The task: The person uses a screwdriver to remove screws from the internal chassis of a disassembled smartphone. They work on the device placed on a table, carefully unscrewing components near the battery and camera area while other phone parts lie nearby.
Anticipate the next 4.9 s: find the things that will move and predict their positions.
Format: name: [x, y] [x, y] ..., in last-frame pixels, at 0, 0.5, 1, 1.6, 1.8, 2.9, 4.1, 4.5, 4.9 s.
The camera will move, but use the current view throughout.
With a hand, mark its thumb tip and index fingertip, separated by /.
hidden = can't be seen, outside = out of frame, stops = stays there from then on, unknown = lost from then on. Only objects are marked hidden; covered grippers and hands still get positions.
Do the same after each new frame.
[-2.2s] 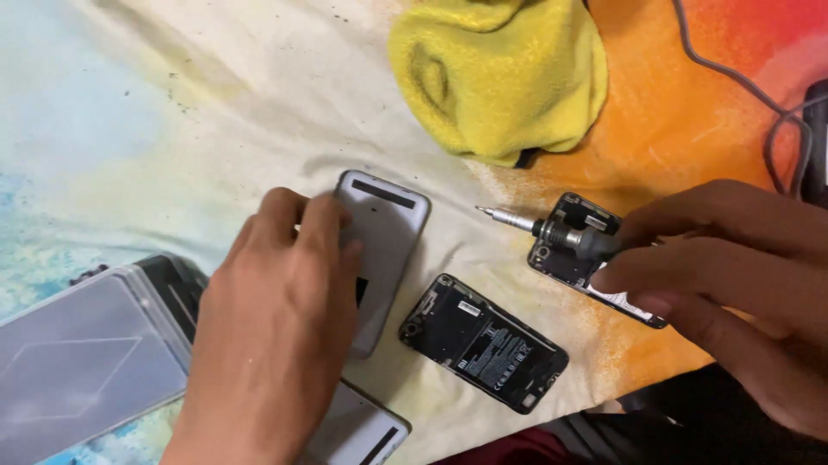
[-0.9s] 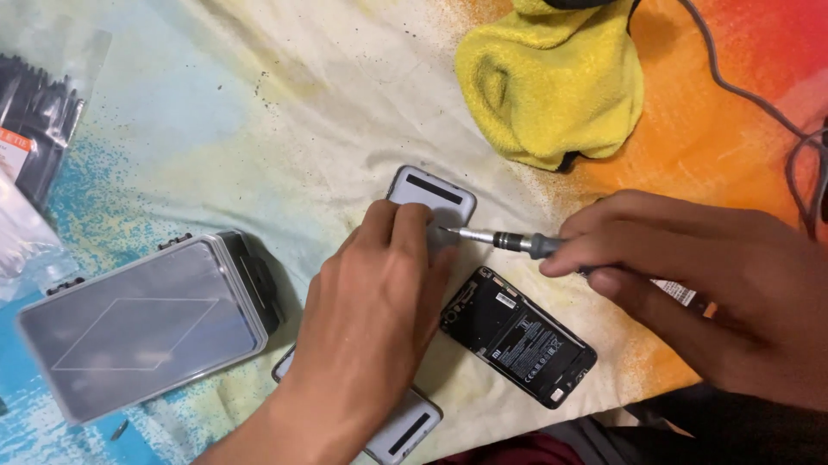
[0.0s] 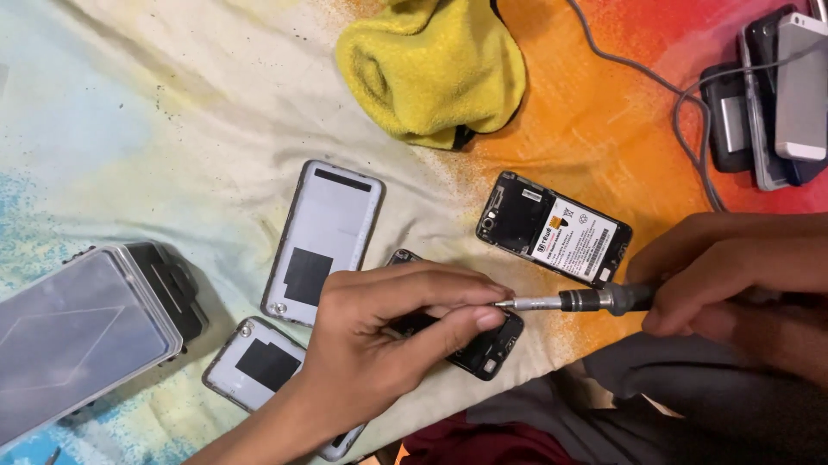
precision screwdriver with dark handle: [618, 298] [624, 296] [625, 303] [621, 304] [621, 308] [598, 241] [570, 256] [576, 247] [575, 250]
left hand: [496, 323]/[503, 295] [491, 316]/[500, 296] [497, 323]/[503, 307] [498, 322]/[506, 301] [506, 328]/[507, 290] [475, 291]/[466, 266] stops
right hand: [693, 314]/[647, 333] [705, 313]/[655, 328] [707, 313]/[653, 335] [685, 313]/[649, 345] [690, 339]/[642, 343] [651, 244]/[603, 239] [644, 268]/[678, 289] [617, 253]/[603, 234] [595, 273]/[607, 251]

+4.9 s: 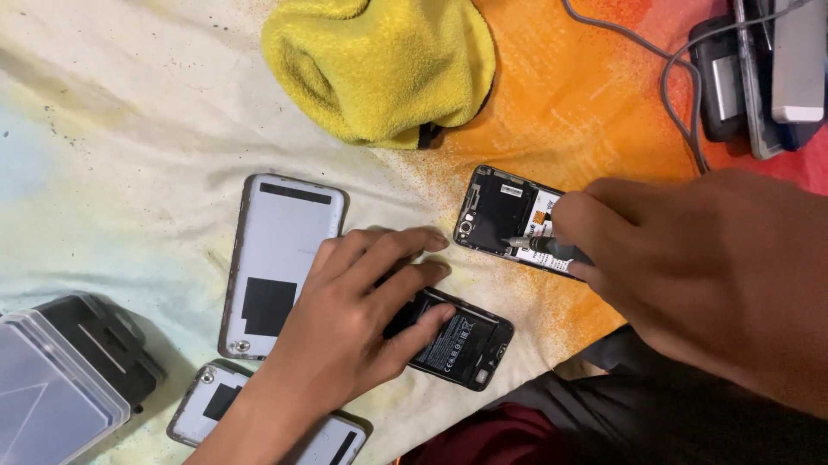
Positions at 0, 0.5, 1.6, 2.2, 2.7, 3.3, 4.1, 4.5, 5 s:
precision screwdriver with dark handle: [559, 247] [560, 244] [562, 259] [556, 254] [549, 247] [547, 246] [552, 245] [542, 248] [584, 234]
right hand: [582, 271]/[593, 245] [572, 269]/[625, 245] [577, 268]/[620, 271] [541, 285]/[632, 291] [561, 272]/[616, 271] [542, 272]/[606, 267] [563, 269]/[621, 276] [558, 278]/[602, 273] [667, 278]/[568, 269]

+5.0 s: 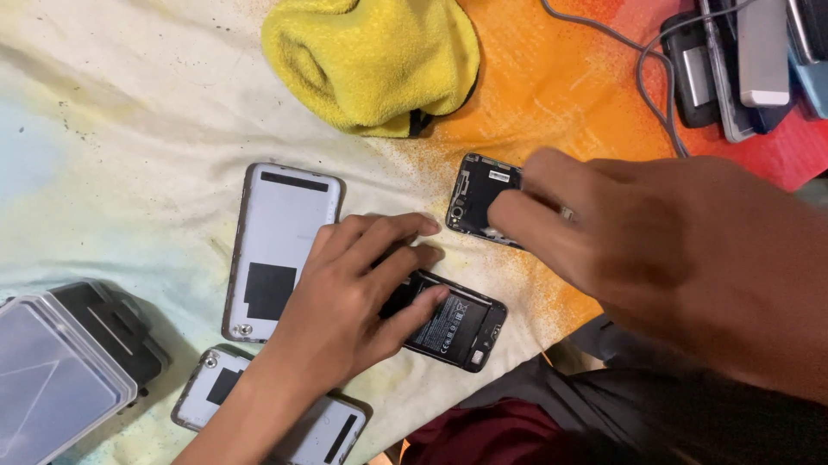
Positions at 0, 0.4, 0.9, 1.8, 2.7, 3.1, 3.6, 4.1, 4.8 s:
precision screwdriver with dark handle: [564, 213] [547, 223] [551, 228] [554, 224] [552, 228] [554, 227] [545, 232] [499, 239] [441, 239]
tiny black screw: hidden hidden hidden hidden hidden hidden hidden [408, 248] [336, 237]
left hand: [447, 289]/[431, 266] [445, 289]/[433, 261] [446, 290]/[434, 262] [445, 289]/[434, 264] [446, 289]/[434, 263] [445, 289]/[434, 264] [444, 292]/[434, 253] [391, 269]/[390, 258] [271, 238]/[258, 255]
right hand: [642, 251]/[550, 245] [590, 245]/[662, 278] [593, 245]/[595, 225] [590, 247]/[600, 216] [585, 250]/[593, 227] [585, 251]/[590, 221] [565, 247]/[557, 217] [511, 249]/[524, 233] [458, 248]/[465, 235]

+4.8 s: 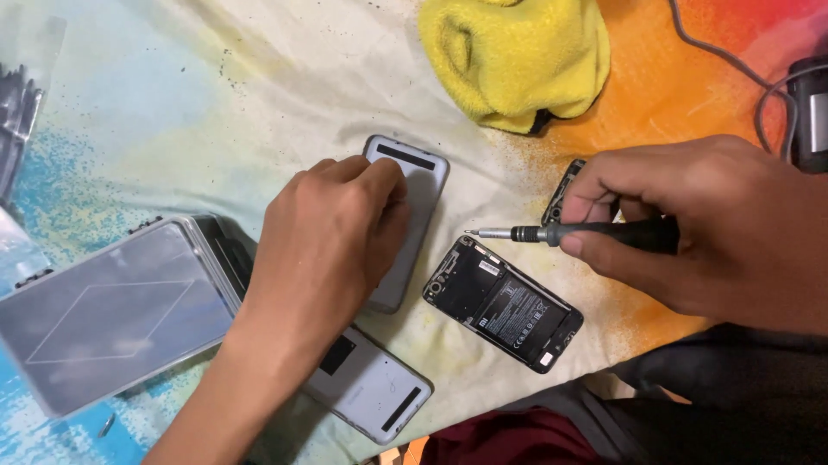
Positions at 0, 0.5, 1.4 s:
precision screwdriver with dark handle: [556, 234] [567, 266] [547, 272]
opened phone with black battery: [503, 305] [507, 304] [521, 296]
tiny black screw: [444, 215] [398, 202] [398, 202]
left hand: [387, 205]/[376, 218] [435, 316]/[467, 238] [455, 317]/[483, 229]
right hand: [575, 245]/[581, 234] [582, 284]/[582, 259] [569, 294]/[563, 264]

